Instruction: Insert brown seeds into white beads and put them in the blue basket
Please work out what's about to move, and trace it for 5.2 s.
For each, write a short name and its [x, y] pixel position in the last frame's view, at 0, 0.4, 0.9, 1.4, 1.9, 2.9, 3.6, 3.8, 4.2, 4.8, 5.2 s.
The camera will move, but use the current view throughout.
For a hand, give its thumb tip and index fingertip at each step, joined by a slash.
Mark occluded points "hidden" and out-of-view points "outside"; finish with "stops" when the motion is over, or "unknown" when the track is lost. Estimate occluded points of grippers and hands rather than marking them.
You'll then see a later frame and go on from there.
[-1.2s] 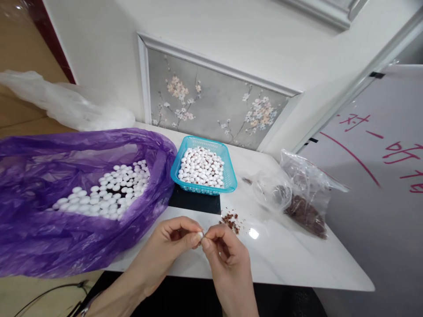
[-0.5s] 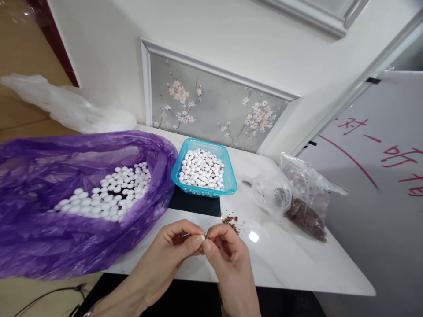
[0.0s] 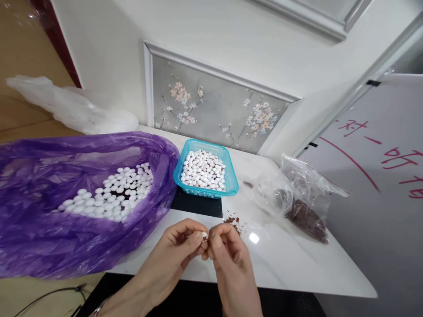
white bead: [204, 235] [200, 239] [203, 222] hidden hidden hidden hidden hidden hidden hidden hidden
left hand: [206, 231]/[207, 235] [202, 249]/[206, 235] [205, 218]/[204, 213] [193, 166]/[184, 154] [142, 186]/[154, 181] [200, 228]/[201, 222] [201, 229]/[203, 222] [200, 230]/[202, 226] stops
right hand: [217, 234]/[212, 241] [222, 238]/[216, 249] [257, 230]/[253, 229] [242, 230]/[237, 234] [244, 235]/[240, 237] [238, 230]/[233, 226] [212, 241]/[210, 240] [212, 241]/[209, 240] [213, 241]/[213, 239] [213, 239]/[211, 239] [203, 239]/[205, 242]

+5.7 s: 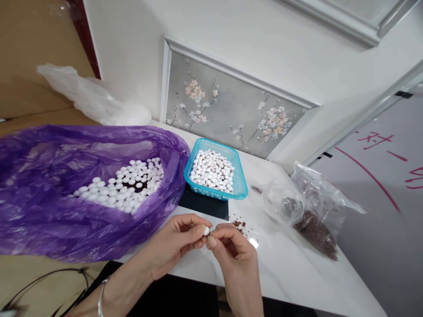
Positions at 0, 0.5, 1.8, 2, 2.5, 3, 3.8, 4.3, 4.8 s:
white bead: hidden hidden hidden hidden hidden [180, 201] [207, 228] [209, 234] [210, 233]
left hand: [209, 229]/[210, 230] [213, 234]/[215, 235] [224, 177]/[216, 160] [208, 173]/[206, 154] [147, 188]/[157, 187] [181, 204]/[181, 195] [209, 223]/[211, 231] [213, 231]/[211, 236] [212, 229]/[213, 231]
right hand: [208, 237]/[210, 242] [210, 236]/[217, 236] [247, 224]/[243, 227] [247, 227]/[246, 230] [243, 230]/[242, 231] [237, 231]/[232, 231] [216, 233]/[211, 241] [213, 233]/[210, 242] [222, 230]/[224, 221]

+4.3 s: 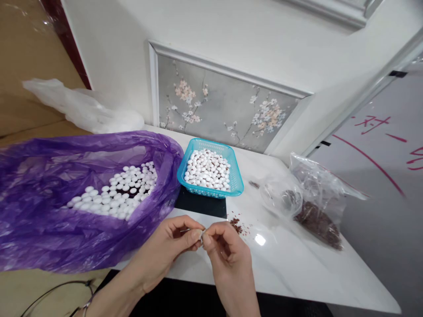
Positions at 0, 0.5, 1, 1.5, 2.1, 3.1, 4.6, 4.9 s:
white bead: [202, 235] [203, 234] [198, 220] hidden hidden hidden hidden hidden
white bead: hidden hidden hidden hidden hidden [198, 224] [200, 234] [201, 235]
left hand: [205, 232]/[205, 237] [204, 230]/[206, 232] [198, 219]/[200, 214] [202, 176]/[197, 158] unknown
right hand: [206, 234]/[204, 243] [215, 230]/[217, 221] [255, 227]/[253, 224] [235, 233]/[228, 236] [238, 233]/[234, 233] [227, 236]/[222, 236] [204, 237]/[203, 245] [205, 233]/[209, 237]

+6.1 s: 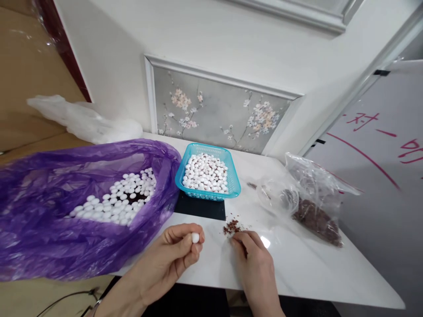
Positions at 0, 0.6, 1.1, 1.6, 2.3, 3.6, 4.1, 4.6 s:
white bead: hidden hidden hidden [176, 217] [198, 231] [203, 234] [201, 231] [196, 226]
left hand: [196, 240]/[196, 234] [187, 179]/[182, 160] [122, 194]/[136, 188] [178, 205]/[180, 214] [199, 224]/[203, 231] [205, 233]/[205, 236] [203, 226]/[205, 230] [200, 226]/[203, 224]
right hand: [238, 239]/[231, 241] [240, 239]/[237, 233] [239, 240]/[236, 238] [241, 234]/[241, 234] [209, 235]/[207, 238] [206, 234]/[207, 240] [220, 231]/[223, 223] [253, 229]/[252, 227]

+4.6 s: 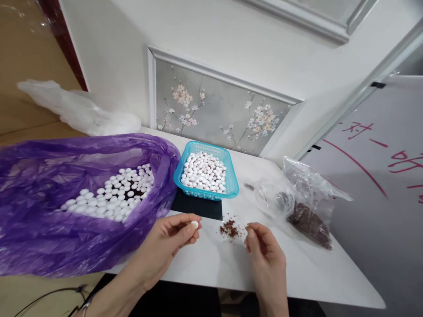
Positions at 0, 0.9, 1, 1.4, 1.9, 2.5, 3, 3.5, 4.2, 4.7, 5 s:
white bead: hidden hidden hidden hidden hidden [194, 230] [194, 237] [195, 240] [199, 241] [193, 234] [196, 230]
left hand: [199, 225]/[201, 223] [176, 176]/[176, 164] [151, 170]/[152, 161] [102, 192]/[112, 189] [124, 202]/[131, 198] [195, 227]/[197, 226] [194, 230]/[196, 242] [197, 235]/[196, 239] [200, 241]/[197, 242] [196, 239]/[197, 230] [203, 230]/[202, 222]
right hand: [250, 230]/[248, 228] [227, 231]/[220, 232] [225, 231]/[219, 234] [224, 230]/[222, 233] [213, 235]/[211, 236] [211, 239]/[209, 244] [203, 240]/[202, 249] [202, 243]/[199, 253] [201, 238]/[207, 241] [224, 242]/[217, 250] [218, 246]/[212, 255]

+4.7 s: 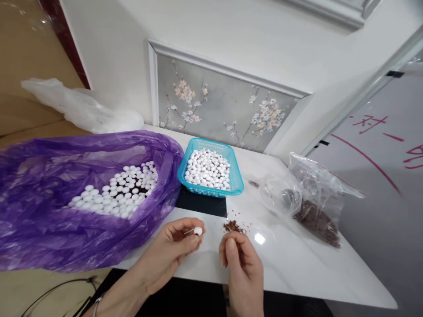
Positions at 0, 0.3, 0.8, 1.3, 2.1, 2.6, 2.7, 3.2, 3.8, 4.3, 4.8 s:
white bead: hidden hidden hidden hidden [199, 228] [202, 233] [201, 233] [197, 232] [198, 234] [198, 235] [200, 237]
left hand: [201, 236]/[202, 227] [207, 227]/[207, 219] [161, 179]/[170, 173] [133, 182]/[140, 179] [204, 223]/[204, 230] [203, 231]/[208, 229] [202, 231]/[207, 229] [199, 228]/[203, 230] [200, 231]/[201, 233] [200, 234]/[200, 233] [203, 238]/[202, 238]
right hand: [229, 239]/[222, 247] [223, 243]/[216, 252] [212, 249]/[208, 256] [207, 254]/[202, 260] [236, 227]/[231, 229] [226, 232]/[223, 229] [223, 233]/[220, 230] [213, 238]/[213, 239] [204, 237]/[203, 245] stops

